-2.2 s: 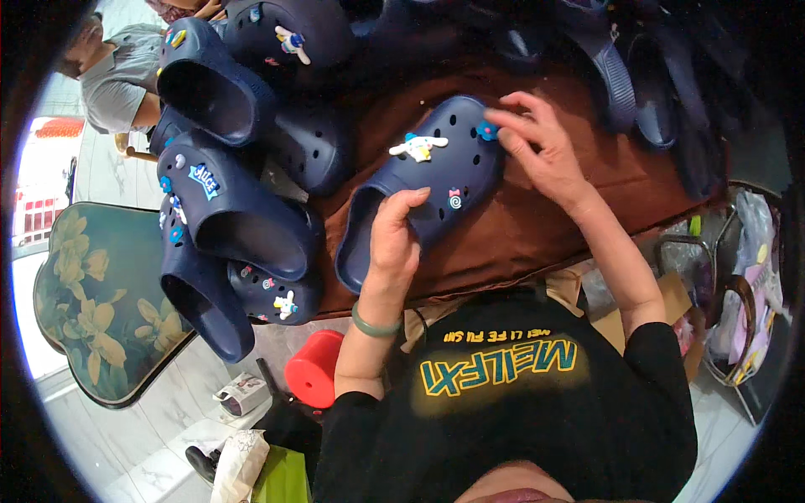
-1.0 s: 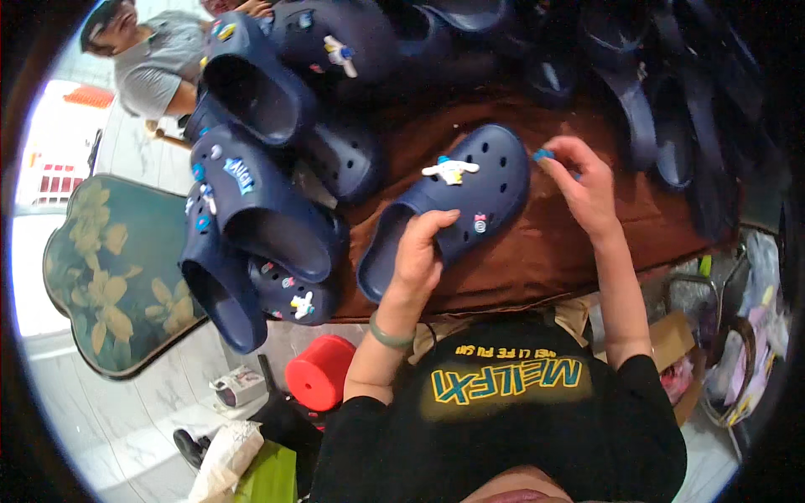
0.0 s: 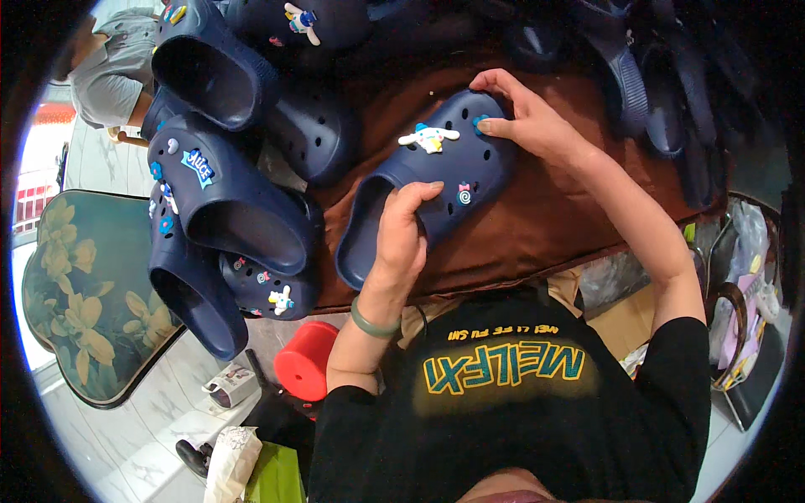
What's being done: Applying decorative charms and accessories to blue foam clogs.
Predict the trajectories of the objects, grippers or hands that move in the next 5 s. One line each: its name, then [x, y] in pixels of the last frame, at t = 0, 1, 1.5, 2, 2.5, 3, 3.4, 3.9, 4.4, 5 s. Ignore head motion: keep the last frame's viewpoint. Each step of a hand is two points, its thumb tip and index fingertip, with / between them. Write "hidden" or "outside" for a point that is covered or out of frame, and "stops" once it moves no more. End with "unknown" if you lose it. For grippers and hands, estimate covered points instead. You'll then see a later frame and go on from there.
blue flower charm: hidden [569, 143] [569, 143] [569, 143] [569, 143] [557, 150] [491, 148] stops
left hand: [433, 190]/[442, 164] [441, 192]/[456, 177] [442, 185]/[459, 167] [437, 181]/[451, 158] [414, 179]/[419, 145] [421, 185]/[434, 156] [423, 180]/[433, 150] [420, 181]/[434, 165] [423, 179]/[434, 153] [424, 176]/[437, 150]
right hand: [480, 134]/[471, 91] [515, 159]/[500, 127] [493, 139]/[496, 132] [495, 134]/[506, 124] [572, 116]/[570, 108] [550, 156]/[554, 136] [501, 161]/[496, 145] [501, 183]/[485, 156] [493, 145]/[490, 139] [503, 150]/[496, 133]

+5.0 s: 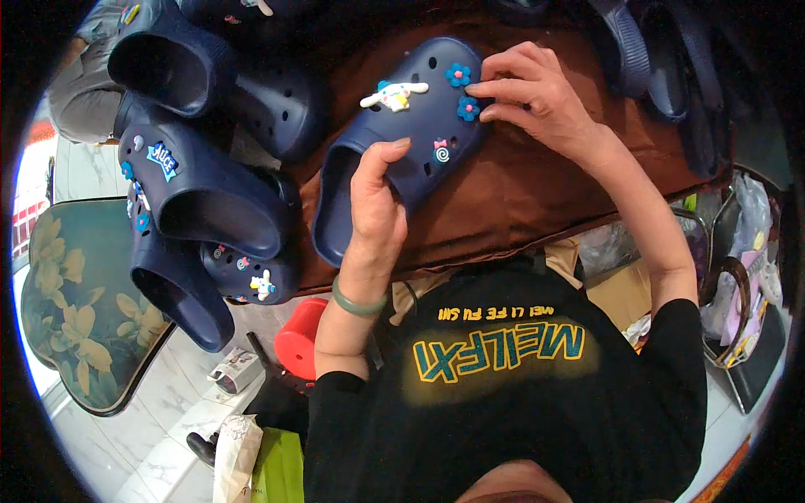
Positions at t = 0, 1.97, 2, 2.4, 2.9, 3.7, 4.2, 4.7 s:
navy foam clog with white character and lollipop charms: [402, 138] [384, 148] [381, 146] [388, 139] [393, 139] [390, 142] [395, 129] [396, 144]
blue flower charm: [468, 109] [453, 111] [450, 110] [456, 106] [462, 102] hidden hidden [461, 104]
left hand: [399, 141]/[414, 111] [392, 112]/[420, 93] [381, 108]/[413, 90] [393, 114]/[421, 102] [399, 112]/[430, 99] [399, 109]/[428, 96] [394, 109]/[419, 98] [403, 116]/[428, 101]
right hand: [489, 109]/[480, 90] [473, 112]/[461, 92] [469, 111]/[458, 92] [451, 109]/[460, 96] [481, 105]/[482, 92] [457, 107]/[480, 102] [449, 99]/[464, 99] [475, 113]/[473, 99]

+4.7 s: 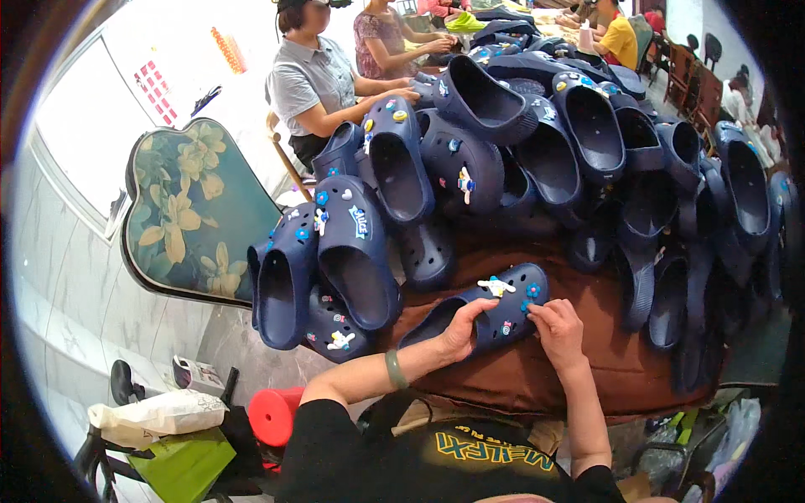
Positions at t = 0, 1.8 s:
right hand: [531, 318]/[534, 309] [676, 122]/[676, 128]

